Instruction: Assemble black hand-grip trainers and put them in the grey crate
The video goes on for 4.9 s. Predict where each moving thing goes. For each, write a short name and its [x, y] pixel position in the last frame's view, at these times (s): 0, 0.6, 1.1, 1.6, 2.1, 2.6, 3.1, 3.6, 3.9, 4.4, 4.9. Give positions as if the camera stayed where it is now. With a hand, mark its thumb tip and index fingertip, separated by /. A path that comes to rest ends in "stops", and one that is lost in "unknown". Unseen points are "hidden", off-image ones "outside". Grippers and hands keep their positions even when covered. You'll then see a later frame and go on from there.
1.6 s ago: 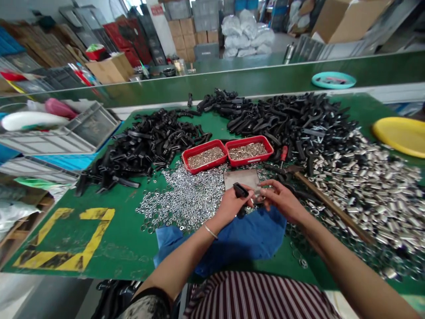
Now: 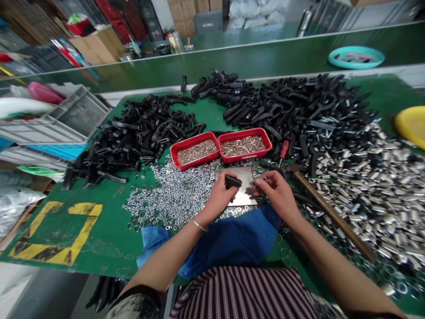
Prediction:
black plastic grip handle with side stem: [232, 182] [248, 200] [214, 186] [243, 178] [241, 182] [244, 189] [228, 178] [230, 182] [235, 187] stops
silver metal spring: [255, 185] [251, 191] [209, 161] [232, 156] [234, 169] [242, 173] [216, 159] [223, 161] [229, 165] [225, 165] [230, 165]
left hand: [239, 188]/[236, 177] [262, 212]/[259, 204] [213, 168]/[216, 172] [243, 161]/[245, 163] [240, 167]/[241, 169] [249, 173]/[251, 171] [224, 158]/[229, 162] [231, 161]/[233, 166] [236, 164]/[239, 171] [233, 163]/[237, 166] [237, 167]/[240, 169]
right hand: [256, 179]/[261, 181] [247, 180]/[250, 185] [294, 274]/[288, 271] [281, 225]/[279, 226] [247, 170]/[245, 174] [247, 182]/[249, 184] [300, 149]/[298, 149] [313, 157]/[308, 156] [285, 174]/[284, 153] [240, 174]/[242, 165] [243, 181]/[243, 178]

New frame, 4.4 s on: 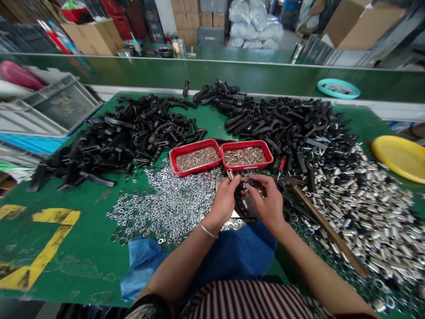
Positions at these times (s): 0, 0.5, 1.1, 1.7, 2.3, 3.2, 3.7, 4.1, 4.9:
black plastic grip handle with side stem: [239, 200] [238, 200] [250, 194] [247, 196] [244, 199] [244, 199] [242, 200] [242, 198] [252, 203]
silver metal spring: [230, 175] [235, 176] [240, 182] [246, 191] stops
wooden-handled hammer: [321, 222] [321, 222] [321, 222] [321, 222] [313, 209] [302, 213] [271, 204] [271, 202] [270, 199]
left hand: [242, 174]/[244, 178] [246, 178]/[246, 181] [250, 183]/[250, 184] [250, 193]/[244, 188] [238, 154]/[238, 151] [246, 191]/[239, 191] [244, 211]/[241, 180] [245, 211]/[237, 175] [242, 205]/[238, 205]
right hand: [249, 187]/[251, 177] [251, 194]/[250, 191] [254, 189]/[251, 210] [263, 208]/[259, 208] [308, 206]/[306, 199] [293, 209]/[288, 204] [272, 209]/[262, 189] unknown

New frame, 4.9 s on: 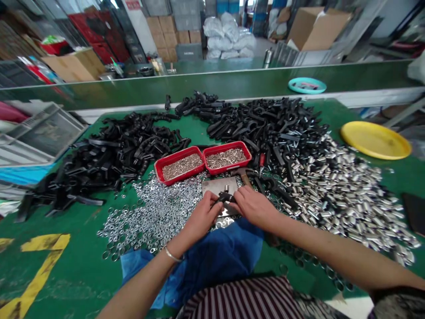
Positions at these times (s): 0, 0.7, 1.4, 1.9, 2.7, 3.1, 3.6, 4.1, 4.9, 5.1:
black plastic grip handle with side stem: [224, 198] [229, 206] [235, 203] [233, 216] [231, 221] [230, 223] [235, 225] [221, 208] stops
curved black plastic grip handle: hidden hidden hidden [221, 212] [214, 206] [218, 203] [221, 214] [209, 196] stops
silver metal spring: [226, 189] [235, 186] [235, 191] [234, 199] [231, 196] [235, 197] [238, 209] [229, 192] stops
left hand: [223, 202]/[219, 203] [231, 208]/[230, 198] [204, 136]/[205, 130] [238, 220]/[238, 219] [221, 198]/[220, 210] [224, 201]/[223, 207] [233, 230]/[231, 209] [219, 185]/[214, 184] [218, 156]/[217, 157] [219, 158]/[217, 160]
right hand: [231, 203]/[237, 202] [236, 191]/[231, 196] [239, 185]/[237, 189] [234, 194]/[235, 200] [227, 199]/[232, 201] [230, 199]/[232, 202] [230, 215]/[223, 219] [237, 167]/[236, 167] [224, 152]/[223, 153] [225, 152]/[224, 153]

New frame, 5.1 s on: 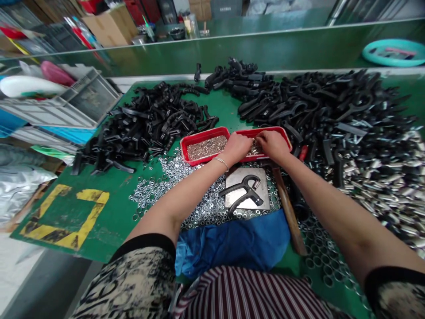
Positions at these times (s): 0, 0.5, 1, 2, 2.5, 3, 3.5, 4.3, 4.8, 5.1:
black plastic grip handle with side stem: [243, 199] [243, 199] [253, 212] [296, 249] [270, 226] [262, 225] [272, 232] [270, 220] [269, 225] [271, 231]
curved black plastic grip handle: [235, 187] [235, 187] [243, 198] hidden hidden hidden hidden hidden hidden hidden
second curved black plastic grip handle: hidden hidden hidden hidden hidden [238, 90] [236, 213] [253, 203] [254, 201] [255, 214]
silver metal spring: [256, 184] [256, 184] [266, 195] [296, 226] [269, 205] [265, 204] [271, 207] [269, 197] [271, 202] [276, 213]
left hand: [250, 144]/[247, 146] [245, 184]/[240, 180] [255, 188]/[254, 190] [291, 81]/[294, 82] [253, 114]/[254, 113] [299, 103]/[279, 111] [263, 205]/[253, 201] [271, 197]/[267, 213] [267, 204]/[262, 203] [272, 231]/[270, 206]
right hand: [258, 138]/[256, 139] [263, 177]/[264, 177] [257, 184]/[254, 192] [308, 224]/[288, 231] [276, 200]/[262, 210] [278, 204]/[264, 209] [285, 216]/[269, 215] [274, 200]/[276, 207] [279, 204]/[279, 212] [275, 218]/[264, 218]

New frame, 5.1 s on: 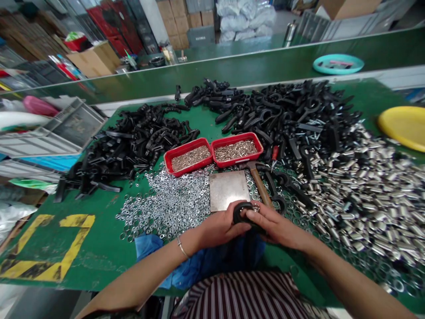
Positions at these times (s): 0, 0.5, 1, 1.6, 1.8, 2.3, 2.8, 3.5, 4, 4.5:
black plastic grip handle with side stem: [254, 227] [241, 216] [229, 202] [229, 202] [229, 202] [229, 202] [236, 200] [238, 202] [234, 206] [234, 208]
second curved black plastic grip handle: [238, 213] [230, 200] [218, 196] [218, 196] [218, 196] [230, 187] [235, 185] [231, 186] [222, 197] [222, 199]
silver metal spring: [255, 209] [247, 198] [240, 189] [240, 189] [240, 189] [240, 189] [240, 190] [239, 190] [227, 182] [226, 182]
wooden-handled hammer: [264, 193] [264, 193] [264, 193] [264, 193] [264, 193] [264, 193] [264, 202] [275, 197] hidden hidden
left hand: [247, 224]/[246, 202] [244, 204]/[245, 187] [224, 150]/[224, 152] [226, 144]/[226, 143] [218, 149]/[221, 148] [230, 183]/[228, 187] [234, 188]/[230, 189] [232, 203]/[236, 192] [224, 193]/[221, 184] [224, 199]/[219, 185]
right hand: [247, 211]/[241, 213] [240, 193]/[237, 192] [240, 147]/[242, 149] [237, 138]/[237, 136] [242, 154]/[240, 155] [244, 180]/[246, 183] [251, 185]/[259, 181] [267, 198]/[269, 199] [284, 159]/[287, 160] [275, 162]/[275, 165]

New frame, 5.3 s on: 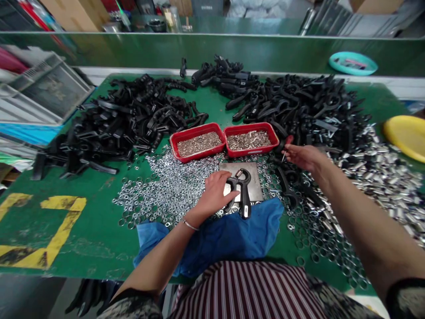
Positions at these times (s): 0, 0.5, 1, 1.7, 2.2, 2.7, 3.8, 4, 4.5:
red-handled screwdriver: [288, 143] [264, 162] [260, 165] [260, 152] [259, 161] [257, 159] [252, 180] [246, 164] [246, 168]
right hand: [288, 147]/[287, 148] [247, 168]/[251, 169] [246, 170]/[248, 170] [249, 161]/[246, 163] [246, 169]/[247, 167] [244, 167]/[245, 167] [237, 178]/[238, 178] [238, 178]/[239, 178] [235, 178]/[235, 177]

